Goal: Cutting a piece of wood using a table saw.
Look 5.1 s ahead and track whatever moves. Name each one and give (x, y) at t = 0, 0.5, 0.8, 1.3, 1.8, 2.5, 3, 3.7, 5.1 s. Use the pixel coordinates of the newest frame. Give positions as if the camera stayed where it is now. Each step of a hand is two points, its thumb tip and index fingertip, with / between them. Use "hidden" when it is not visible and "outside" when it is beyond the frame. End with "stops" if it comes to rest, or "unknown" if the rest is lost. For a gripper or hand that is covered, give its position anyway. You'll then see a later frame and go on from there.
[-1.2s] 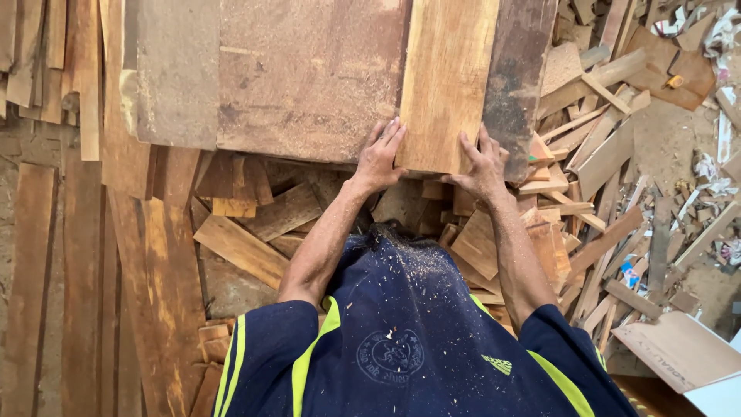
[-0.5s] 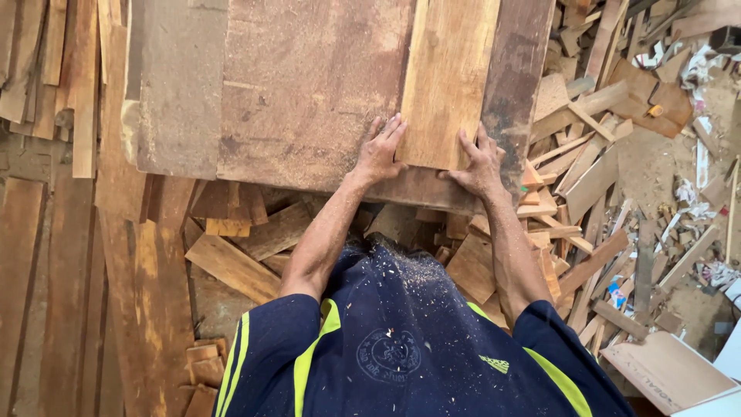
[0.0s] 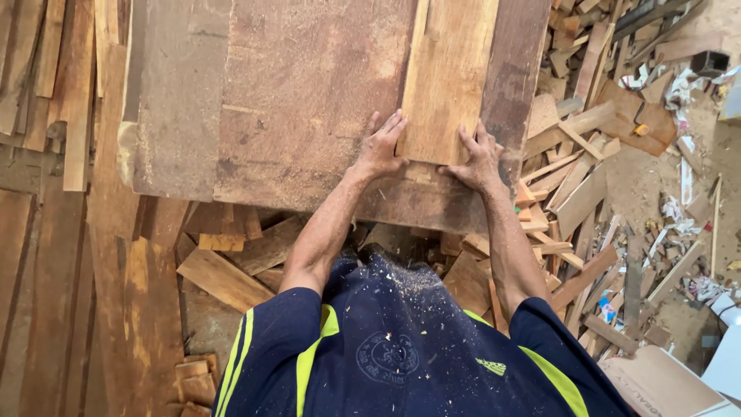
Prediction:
wide light wooden plank: (448, 65) (450, 57) (454, 39) (457, 36) (461, 14) (461, 8) (460, 4) outside (296, 111)
thin wooden strip: hidden hidden hidden (420, 44) (423, 20) (421, 14) (423, 5) hidden hidden
left hand: (406, 162)/(404, 117) (411, 146)/(406, 116) (413, 128)/(410, 96) (399, 105)/(402, 103) (401, 79)/(403, 77) (406, 50)/(404, 53) (408, 35)/(405, 38) (307, 40)/(295, 30) (222, 185)/(230, 110)
right hand: (437, 175)/(462, 126) (432, 151)/(445, 121) (439, 133)/(447, 103) (444, 118)/(452, 87) (449, 94)/(456, 61) (454, 63)/(461, 31) (456, 55)/(462, 23) (471, 41)/(530, 8) (307, 165)/(275, 100)

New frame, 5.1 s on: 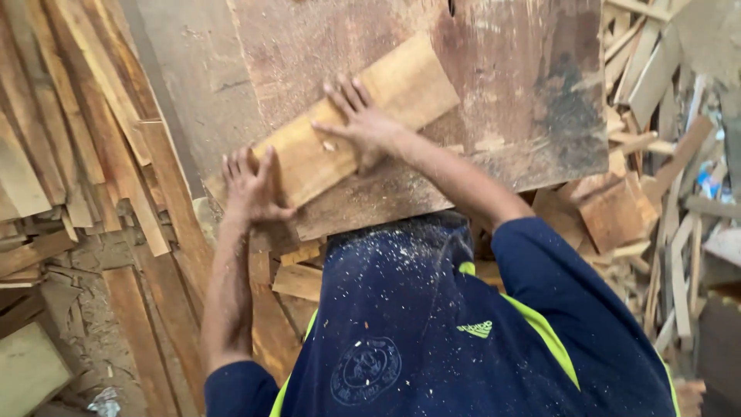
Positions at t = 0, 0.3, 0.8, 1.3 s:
wide light wooden plank: (333, 125) (327, 86) (330, 56) (323, 57)
left hand: (292, 223)/(270, 150) (268, 164)/(260, 86) (271, 133)/(260, 50) (293, 136)/(267, 59)
right hand: (367, 178)/(312, 125) (356, 130)/(307, 68) (361, 100)/(311, 31) unknown

